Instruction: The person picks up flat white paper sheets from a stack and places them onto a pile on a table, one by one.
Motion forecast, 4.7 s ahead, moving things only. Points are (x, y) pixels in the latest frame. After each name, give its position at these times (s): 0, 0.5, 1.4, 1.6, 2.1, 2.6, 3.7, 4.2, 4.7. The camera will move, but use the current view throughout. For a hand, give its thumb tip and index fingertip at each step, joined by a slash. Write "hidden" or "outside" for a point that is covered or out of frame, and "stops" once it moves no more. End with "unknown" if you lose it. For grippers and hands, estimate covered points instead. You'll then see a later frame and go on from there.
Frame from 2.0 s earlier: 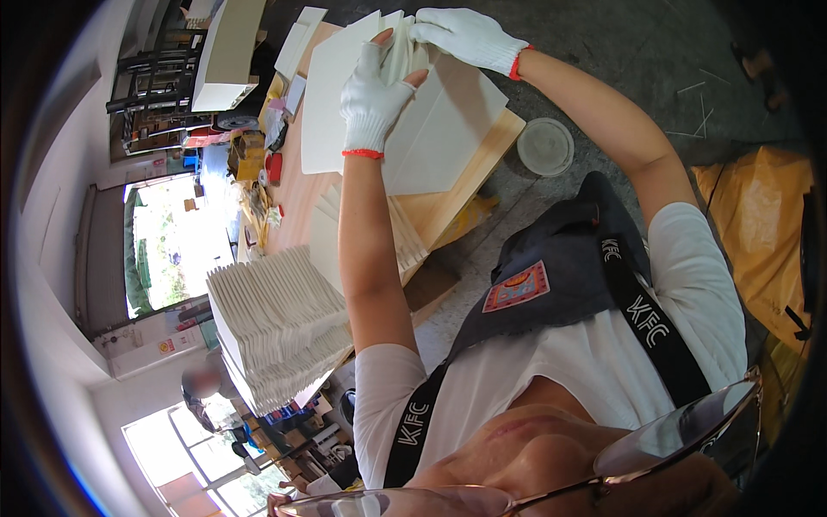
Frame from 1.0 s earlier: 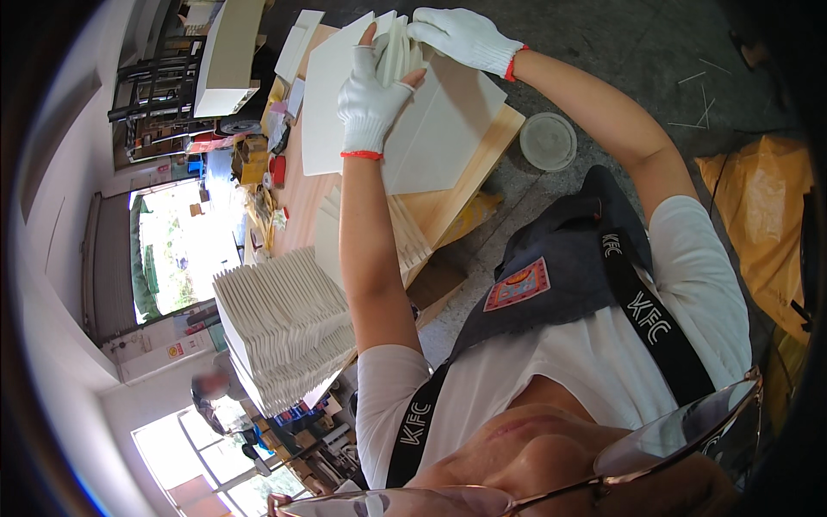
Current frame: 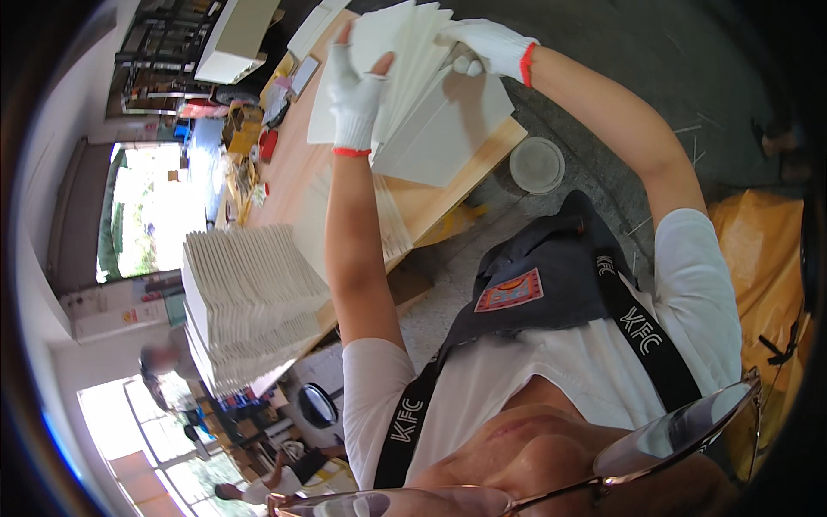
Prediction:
bunch of white paper sheets: (380, 71) (369, 94) (324, 234) stops
bunch of white paper sheets: hidden hidden (396, 87) (396, 87) (396, 87) (376, 80) stops
left hand: (391, 60)/(345, 30) (346, 133)/(346, 122) (346, 254)/(346, 246) (344, 263)/(344, 252) (408, 116)/(401, 92) (426, 62)/(424, 51) (437, 62)/(430, 36) (430, 56)/(430, 35) (422, 55)/(425, 31)
right hand: (435, 35)/(435, 44) (442, 43)/(439, 46) (348, 230)/(365, 230) (360, 224)/(374, 218) (471, 43)/(480, 43) (426, 37)/(452, 27) (446, 30)/(440, 25) (439, 26)/(453, 35) (454, 41)/(466, 31)

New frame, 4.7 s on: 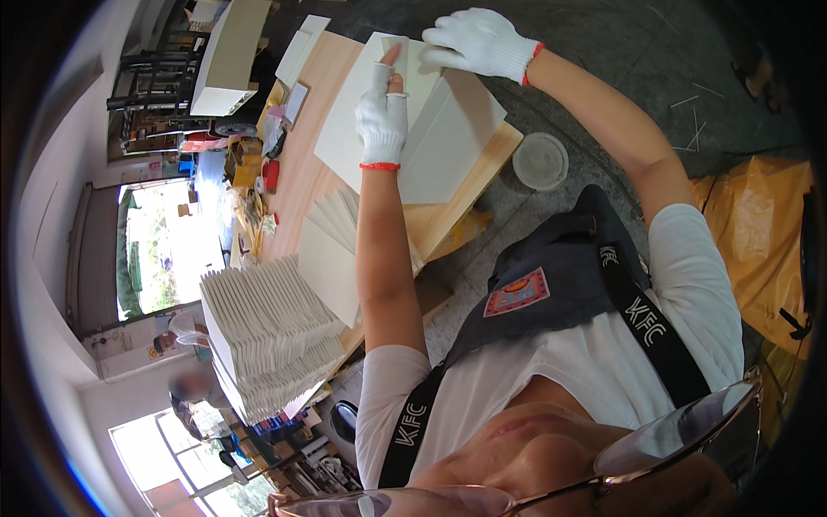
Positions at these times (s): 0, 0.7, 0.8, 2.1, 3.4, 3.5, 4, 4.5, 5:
left hand: (399, 76)/(397, 51) (424, 81)/(407, 56) (423, 81)/(407, 56) (418, 74)/(397, 47) (422, 77)/(410, 62) (418, 75)/(410, 59) (425, 80)/(415, 62) (426, 78)/(415, 60) (422, 78)/(413, 54)
right hand: (429, 57)/(440, 43) (420, 42)/(419, 40) (420, 42)/(419, 41) (420, 42)/(424, 46) stops

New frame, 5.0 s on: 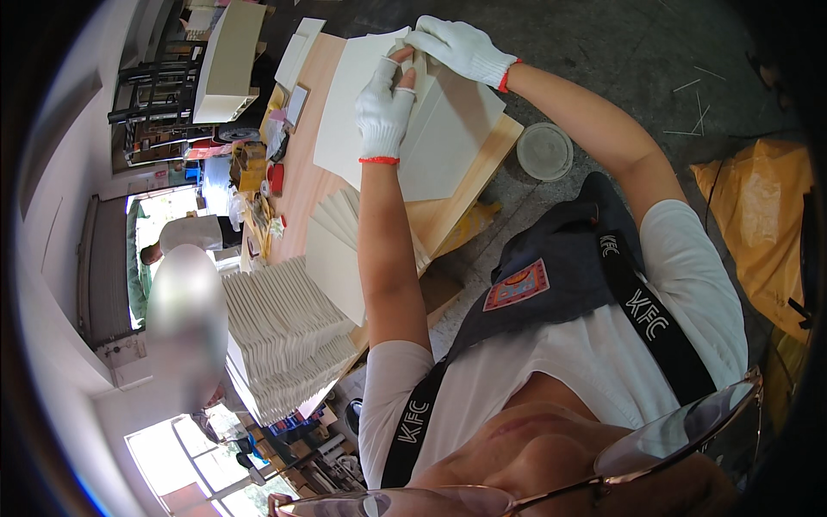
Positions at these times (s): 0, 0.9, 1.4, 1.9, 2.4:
right hand: (416, 39)/(417, 39) (433, 56)/(447, 49) (411, 43)/(424, 49) (414, 42)/(428, 49) (424, 49)/(416, 43)

